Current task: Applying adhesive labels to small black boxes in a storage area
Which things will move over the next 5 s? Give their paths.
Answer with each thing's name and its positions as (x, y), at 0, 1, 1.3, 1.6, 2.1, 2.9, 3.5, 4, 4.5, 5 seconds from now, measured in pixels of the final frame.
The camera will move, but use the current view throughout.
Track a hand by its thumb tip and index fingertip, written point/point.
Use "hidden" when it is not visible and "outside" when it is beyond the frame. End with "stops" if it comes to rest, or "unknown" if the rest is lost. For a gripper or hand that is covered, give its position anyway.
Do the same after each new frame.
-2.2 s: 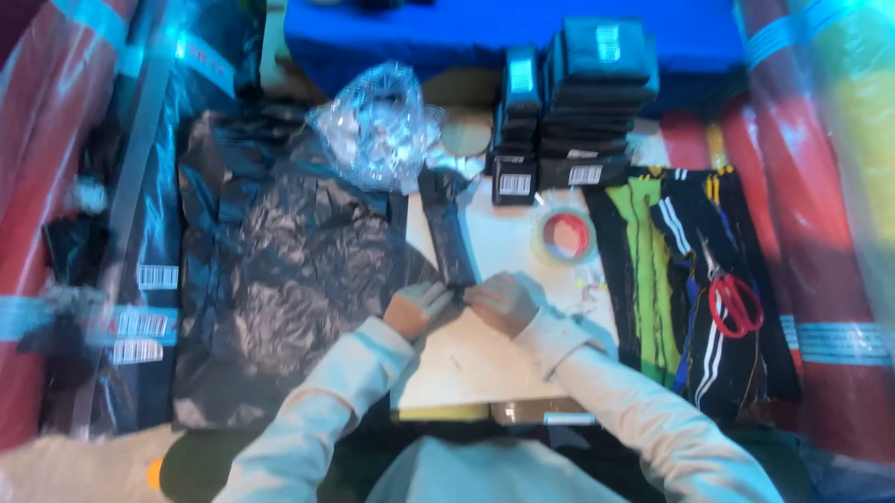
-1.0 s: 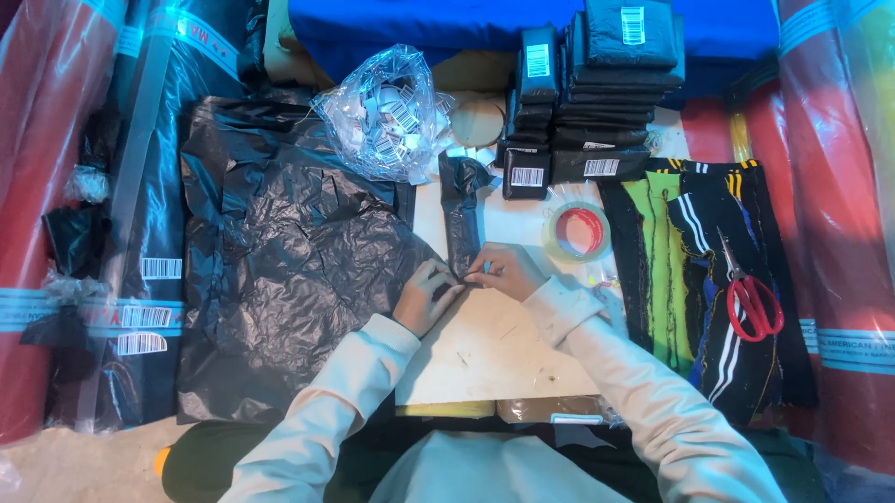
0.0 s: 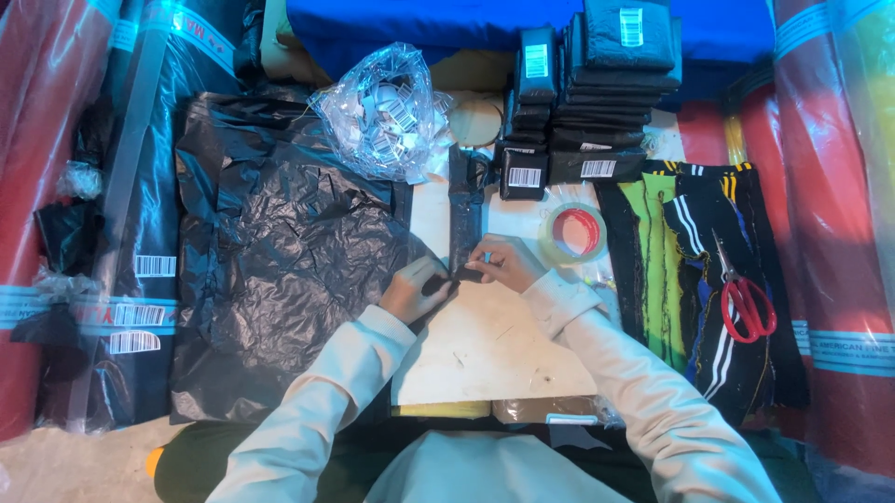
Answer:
left hand: (452, 284)/(444, 277) (458, 279)/(447, 284) (458, 279)/(446, 284) (462, 296)/(453, 285) (461, 276)/(470, 259) (463, 296)/(452, 282) (472, 283)/(465, 282) (476, 294)/(467, 289) (473, 290)/(466, 289) (464, 274)/(458, 278)
right hand: (470, 265)/(472, 265) (472, 293)/(478, 293) (471, 290)/(475, 290) (472, 290)/(476, 291) (473, 289)/(477, 289) (471, 295)/(476, 295) (482, 283)/(492, 285) (481, 285)/(484, 283) (481, 283)/(481, 288) (480, 281)/(484, 272)

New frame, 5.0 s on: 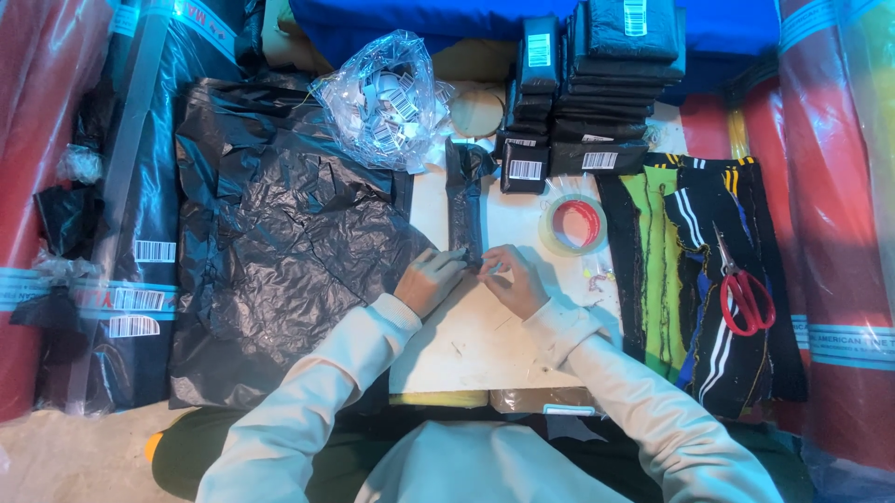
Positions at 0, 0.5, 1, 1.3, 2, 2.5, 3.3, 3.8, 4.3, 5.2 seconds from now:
left hand: (464, 267)/(458, 271) (460, 263)/(456, 269) (462, 276)/(467, 277) (461, 263)/(457, 261) (464, 263)/(461, 260) (469, 273)/(464, 270) (471, 283)/(468, 281) (464, 284)/(468, 283) (467, 269)/(465, 266) (464, 250)/(463, 246)
right hand: (479, 275)/(483, 266) (480, 270)/(482, 268) (484, 270)/(486, 272) (480, 269)/(487, 268) (481, 265)/(486, 262) (485, 277)/(491, 274) (484, 277)/(487, 276) (485, 277)/(482, 275) (480, 270)/(485, 272) (476, 252)/(480, 250)

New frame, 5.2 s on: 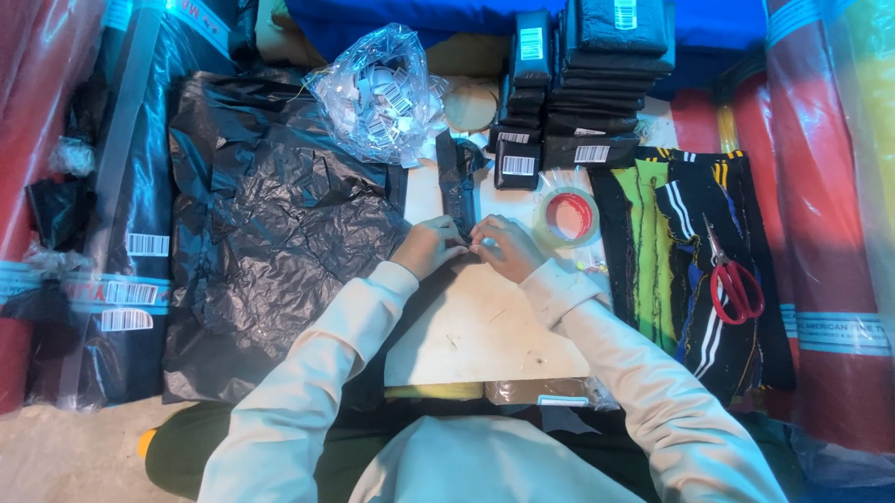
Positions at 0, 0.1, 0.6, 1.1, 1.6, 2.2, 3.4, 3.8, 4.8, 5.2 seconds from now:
left hand: (461, 248)/(459, 244) (460, 247)/(460, 243) (458, 245)/(458, 243) (448, 228)/(447, 228) (449, 244)/(444, 244) (449, 240)/(446, 237) (448, 238)/(440, 237) (445, 239)/(442, 234) (450, 275)/(451, 270) (449, 266)/(450, 253)
right hand: (472, 249)/(476, 247) (473, 246)/(477, 246) (473, 247)/(476, 240) (469, 241)/(472, 243) (467, 242)/(471, 242) (463, 242)/(467, 242) (463, 242)/(465, 244) (462, 239)/(467, 239) (472, 230)/(472, 225) (468, 236)/(470, 236)

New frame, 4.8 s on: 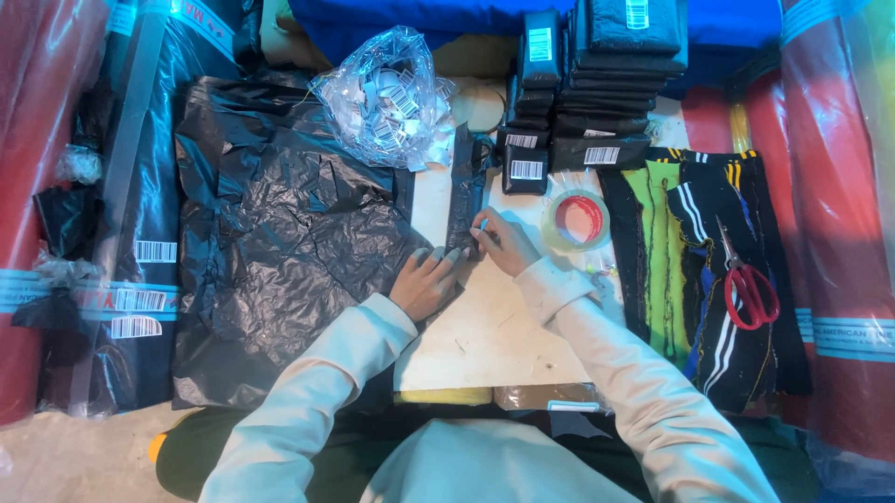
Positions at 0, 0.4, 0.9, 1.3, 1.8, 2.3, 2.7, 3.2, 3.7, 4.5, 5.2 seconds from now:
left hand: (453, 278)/(454, 273) (453, 269)/(454, 255) (458, 235)/(454, 233) (455, 230)/(448, 233) (453, 234)/(448, 235) (464, 276)/(458, 269) (468, 275)/(462, 272) (466, 276)/(461, 270) (457, 236)/(453, 230) (470, 276)/(465, 266) (467, 282)/(467, 263)

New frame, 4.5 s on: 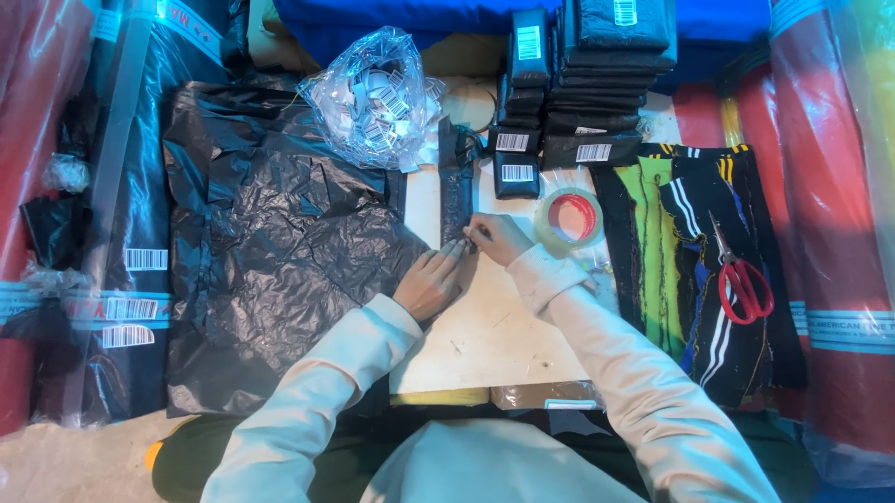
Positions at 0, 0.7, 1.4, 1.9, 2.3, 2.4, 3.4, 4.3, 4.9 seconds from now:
red-handled scissors: (738, 279) (738, 279) (738, 279) (738, 277) (760, 261) (759, 279) (663, 272) (610, 281) (499, 284)
right hand: (470, 227)/(476, 238) (466, 225)/(464, 213) (676, 288)/(682, 266) (735, 305)/(745, 282) (743, 300)/(767, 265) (726, 306)/(754, 265) (651, 281)/(652, 287) (604, 288)/(598, 280) (499, 303)/(506, 282)

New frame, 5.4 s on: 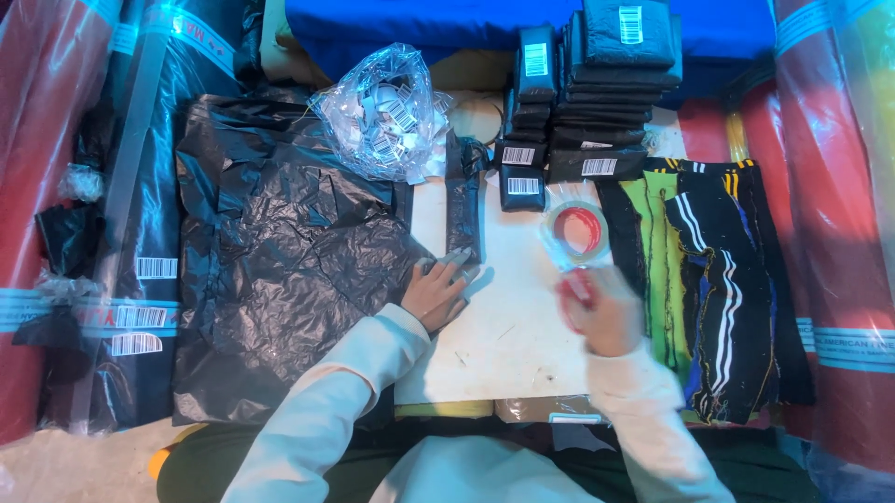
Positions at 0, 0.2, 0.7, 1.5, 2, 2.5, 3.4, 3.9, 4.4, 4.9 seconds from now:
red-handled scissors: (573, 279) (713, 278) (732, 294) stops
left hand: (464, 300)/(464, 281) (461, 300)/(472, 270) (464, 295)/(488, 272) (465, 295)/(477, 278) (463, 299)/(473, 277) (467, 297)/(467, 281) stops
right hand: (558, 292)/(572, 284) (700, 297)/(729, 287) (600, 274)/(598, 268) (478, 259)/(481, 260) (474, 240)/(473, 241) (474, 241)/(475, 241) (468, 244)/(484, 226) (461, 244)/(479, 224) (470, 224)/(480, 224) (472, 235)/(478, 224)

